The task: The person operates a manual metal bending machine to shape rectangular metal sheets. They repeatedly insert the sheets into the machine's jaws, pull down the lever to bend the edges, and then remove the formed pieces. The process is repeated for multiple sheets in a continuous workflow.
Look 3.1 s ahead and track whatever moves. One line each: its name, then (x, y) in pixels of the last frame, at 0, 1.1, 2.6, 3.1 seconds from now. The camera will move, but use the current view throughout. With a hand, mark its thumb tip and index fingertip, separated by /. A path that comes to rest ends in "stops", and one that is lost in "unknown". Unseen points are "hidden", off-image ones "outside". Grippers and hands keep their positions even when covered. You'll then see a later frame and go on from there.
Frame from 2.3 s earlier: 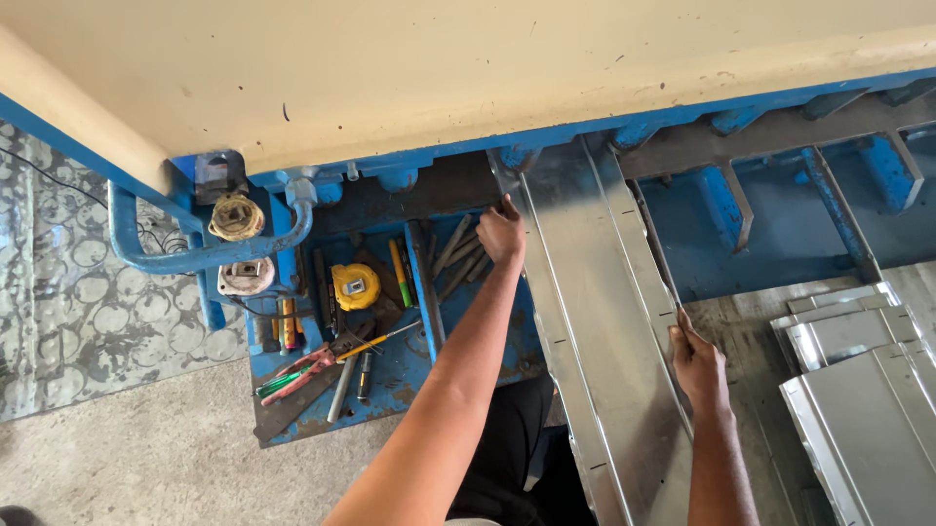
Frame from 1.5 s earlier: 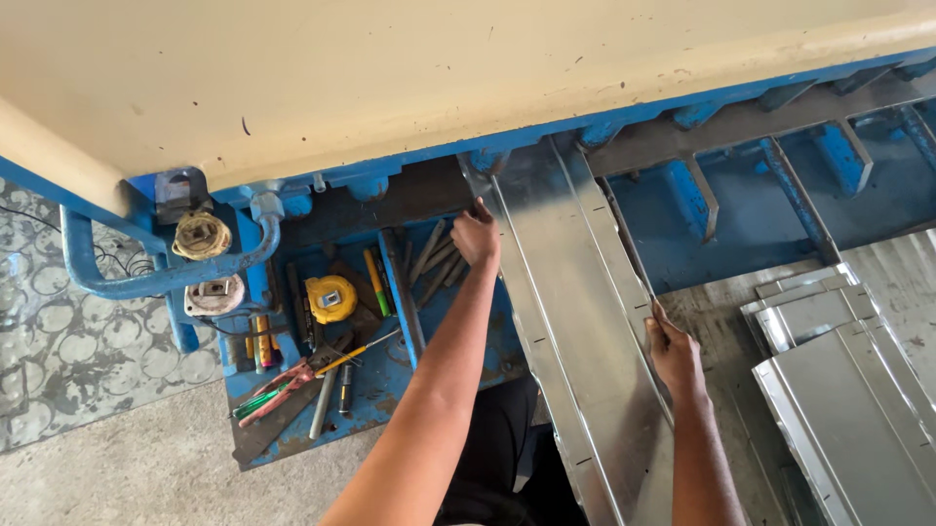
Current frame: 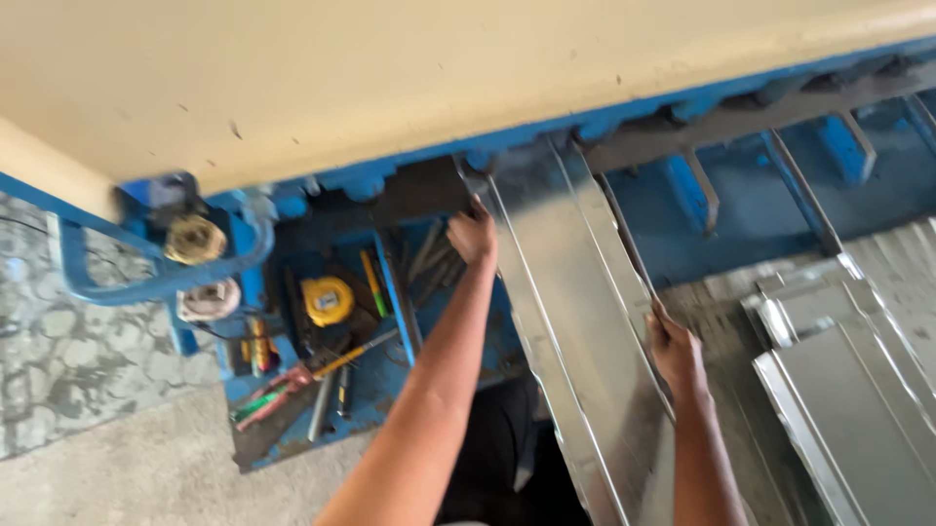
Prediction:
left hand: (470, 191)/(469, 214) (516, 323)/(514, 332) (472, 200)/(476, 209) (474, 200)/(476, 208)
right hand: (649, 316)/(655, 299) (635, 298)/(643, 284) (602, 215)/(609, 204) (601, 215)/(607, 204)

